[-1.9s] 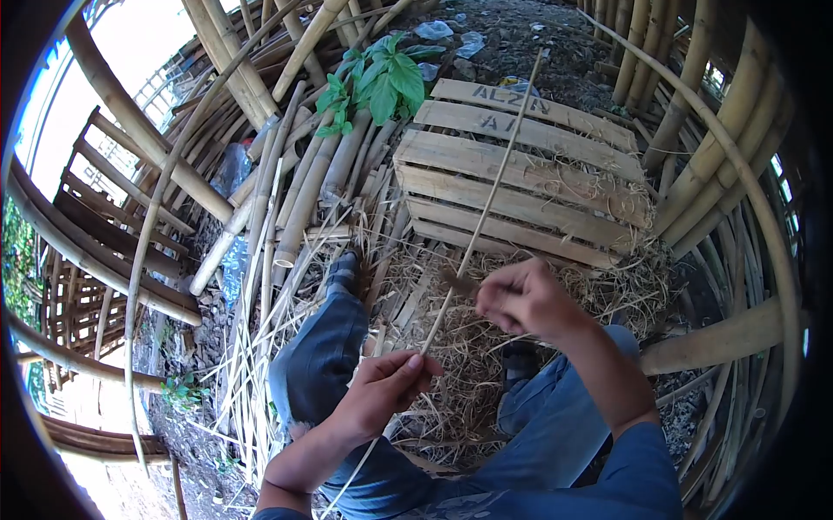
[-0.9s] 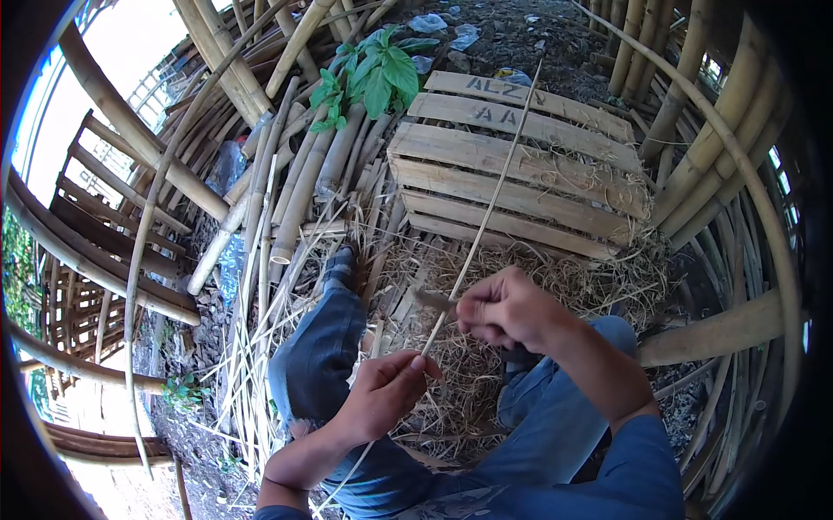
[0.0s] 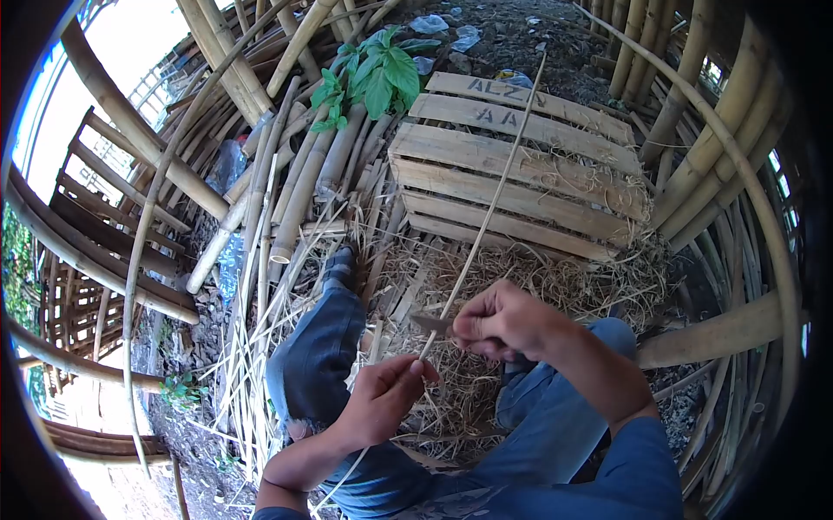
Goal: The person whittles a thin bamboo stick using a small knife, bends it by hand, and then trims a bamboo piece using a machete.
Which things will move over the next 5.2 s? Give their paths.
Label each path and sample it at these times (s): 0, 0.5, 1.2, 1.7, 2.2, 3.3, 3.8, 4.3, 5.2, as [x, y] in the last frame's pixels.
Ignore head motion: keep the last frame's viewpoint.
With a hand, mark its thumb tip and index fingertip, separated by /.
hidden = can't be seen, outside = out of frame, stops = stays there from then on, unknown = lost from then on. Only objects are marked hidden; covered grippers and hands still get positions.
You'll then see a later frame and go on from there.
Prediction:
thin bamboo stick: [449, 305] [447, 310] [445, 306] [451, 308] [452, 310] [464, 317] [468, 316] [468, 319] [469, 325]
small green-handled knife: [459, 331] [496, 270] [465, 330] [498, 276] [469, 324] [523, 265] [503, 297] [536, 251] [564, 219]
left hand: [419, 365]/[437, 380] [417, 362]/[436, 377] [413, 358]/[435, 382] [418, 364]/[437, 391] [418, 366]/[435, 391] [422, 384]/[438, 402] [421, 386]/[436, 405] unknown
right hand: [453, 327]/[461, 344] [495, 268]/[497, 283] [458, 329]/[461, 342] [495, 278]/[494, 293] [464, 321]/[470, 339] [523, 247]/[530, 265] [506, 283]/[514, 302] [527, 250]/[536, 268] [566, 220]/[560, 221]

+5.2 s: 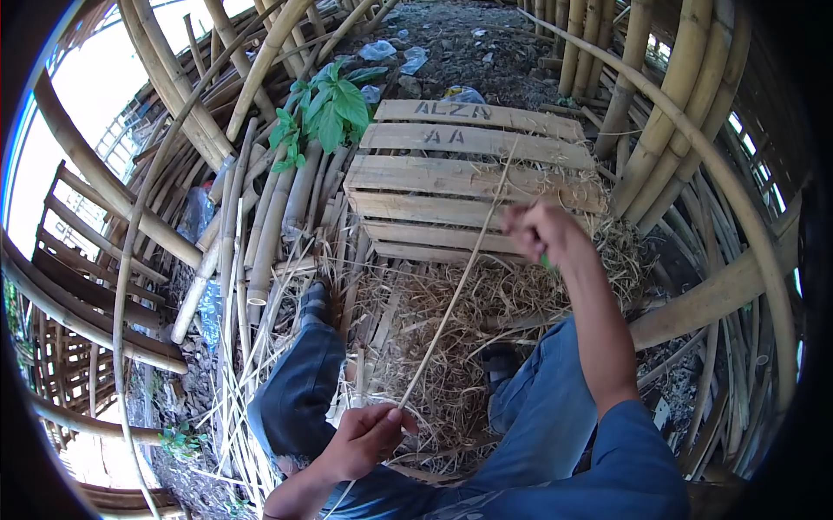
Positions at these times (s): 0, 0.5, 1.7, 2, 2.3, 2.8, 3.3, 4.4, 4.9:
thin bamboo stick: [433, 341] [429, 350] [393, 317] [390, 317] [391, 320] [391, 320] [399, 322] [415, 313] [425, 318]
small green-handled knife: [514, 226] [517, 210] [402, 350] [401, 342] [415, 311] [411, 328] [417, 315] [450, 243] [490, 201]
left hand: [396, 410]/[416, 426] [395, 409]/[414, 426] [388, 363]/[403, 362] [390, 358]/[402, 358] [390, 358]/[396, 342] [391, 353]/[399, 341] [396, 366]/[404, 353] [402, 384]/[406, 370] [401, 393]/[407, 379]
right hand: [516, 226]/[510, 229] [520, 210]/[513, 213] [389, 357]/[415, 354] [388, 350]/[414, 346] [402, 317]/[428, 318] [396, 335]/[426, 334] [402, 326]/[429, 330] [441, 248]/[457, 260] [477, 204]/[490, 230]

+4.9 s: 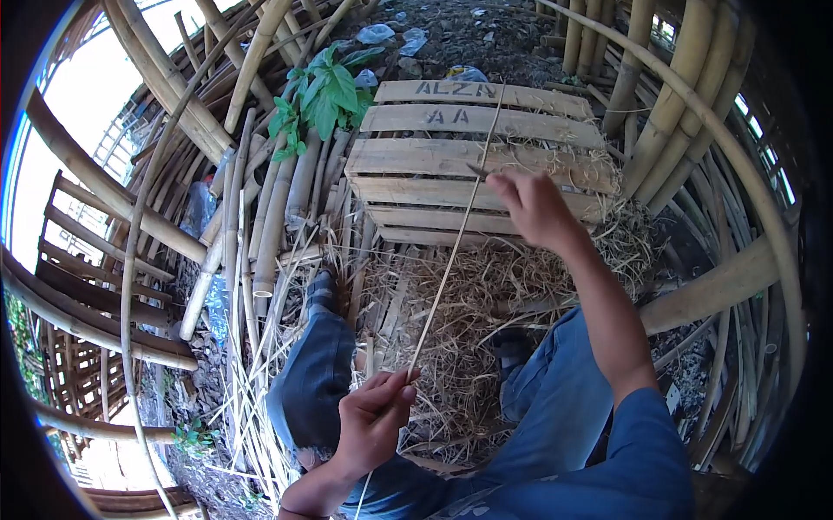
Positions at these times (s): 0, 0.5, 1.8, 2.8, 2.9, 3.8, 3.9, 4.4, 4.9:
thin bamboo stick: [433, 309] [433, 310] [387, 312] [402, 312] [404, 310] [419, 321] [410, 312] stops
small green-handled knife: [498, 183] [499, 195] [407, 300] [413, 330] [409, 337] [490, 234] [429, 304] [415, 335] [430, 285]
left hand: [410, 389]/[416, 374] [406, 388]/[413, 373] [391, 352]/[394, 333] [396, 353]/[410, 343] [399, 358]/[410, 348] [405, 359]/[424, 363] [395, 349]/[416, 363] [395, 355]/[409, 375] [397, 356]/[408, 376]
right hand: [485, 187]/[500, 214] [495, 178]/[502, 195] [401, 308]/[429, 305] [405, 331]/[432, 330] [404, 341]/[432, 333] [472, 216]/[483, 232] [419, 316]/[446, 313] [403, 342]/[434, 335] [421, 296]/[448, 297]

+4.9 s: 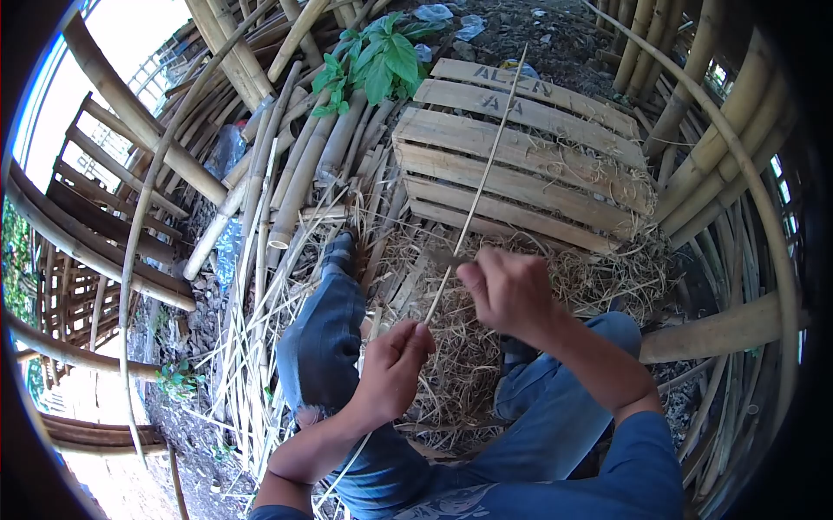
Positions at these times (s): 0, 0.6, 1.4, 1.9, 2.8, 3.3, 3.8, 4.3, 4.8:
thin bamboo stick: [442, 286] [449, 290] [459, 289] [465, 289] [481, 277] [472, 277] [466, 280] stops
small green-handled knife: [472, 261] [496, 229] [520, 201] [523, 212] [537, 212] [485, 285] [492, 270] [500, 262] [510, 243]
right hand: [464, 270]/[486, 278] [484, 236]/[505, 246] [514, 207]/[522, 229] [525, 203]/[532, 217] [517, 197]/[506, 214] [479, 286]/[483, 304] [488, 264]/[492, 283] [501, 265]/[497, 278] [505, 251]/[506, 265]

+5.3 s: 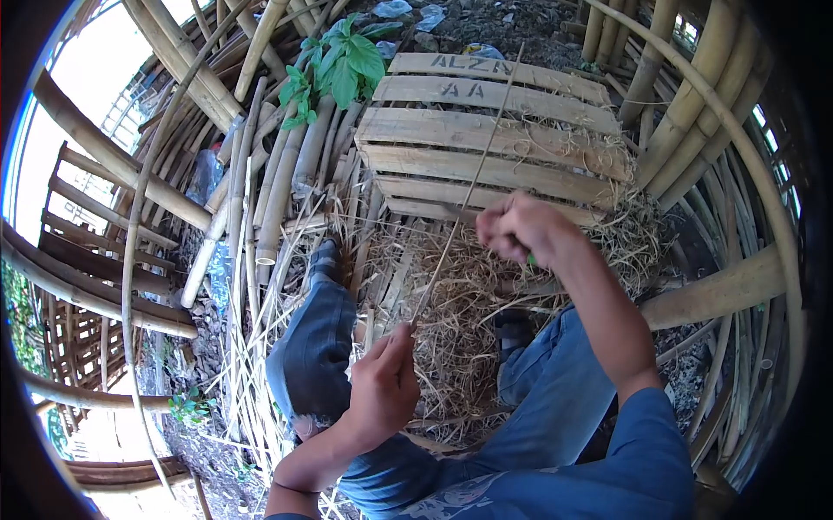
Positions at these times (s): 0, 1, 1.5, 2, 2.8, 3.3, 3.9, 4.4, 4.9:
thin bamboo stick: [433, 278] [439, 280] [435, 278] [448, 282] [457, 290] [441, 268] [442, 216] [341, 111] [282, 137]
small green-handled knife: [485, 224] [505, 199] [501, 207] [527, 181] [551, 165] [575, 170] [641, 155] [636, 160] [656, 163]
left hand: [405, 345]/[409, 330] [411, 352]/[418, 331] [409, 349]/[413, 329] [414, 357]/[421, 341] [415, 370]/[423, 349] [409, 344]/[420, 339] [373, 317]/[374, 306] [199, 248]/[200, 223] [90, 266]/[85, 253]
right hand: [479, 231]/[480, 246] [505, 204]/[503, 208] [494, 203]/[499, 215] [519, 171]/[523, 186] [541, 159]/[546, 172] [565, 112]/[553, 135] [654, 122]/[644, 123] [657, 128]/[643, 122] [679, 140]/[672, 133]

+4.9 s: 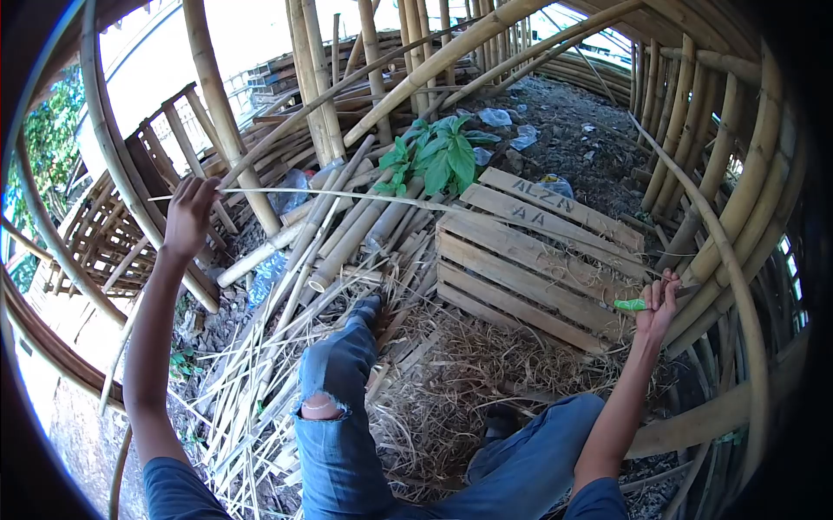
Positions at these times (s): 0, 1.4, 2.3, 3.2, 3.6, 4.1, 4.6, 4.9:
thin bamboo stick: [423, 204] [442, 37] [461, 27] [464, 21] [475, 36] [406, 305] [408, 353] [412, 349]
small green-handled knife: [655, 299] [646, 290] [641, 291] [640, 290] [640, 293] [610, 287] [564, 277] [507, 303]
left hand: [213, 195]/[216, 184] [199, 229]/[206, 231] [218, 246]/[215, 237] [228, 268]/[198, 236] [212, 255]/[189, 236] [313, 299]/[291, 243] [454, 329]/[458, 334] [447, 306]/[458, 316]
right hand: [678, 281]/[673, 275] [666, 268]/[658, 258] [660, 265]/[650, 260] [662, 268]/[655, 260] [662, 267]/[653, 262] [602, 263]/[596, 277] [554, 253]/[548, 266] [499, 291]/[495, 307]

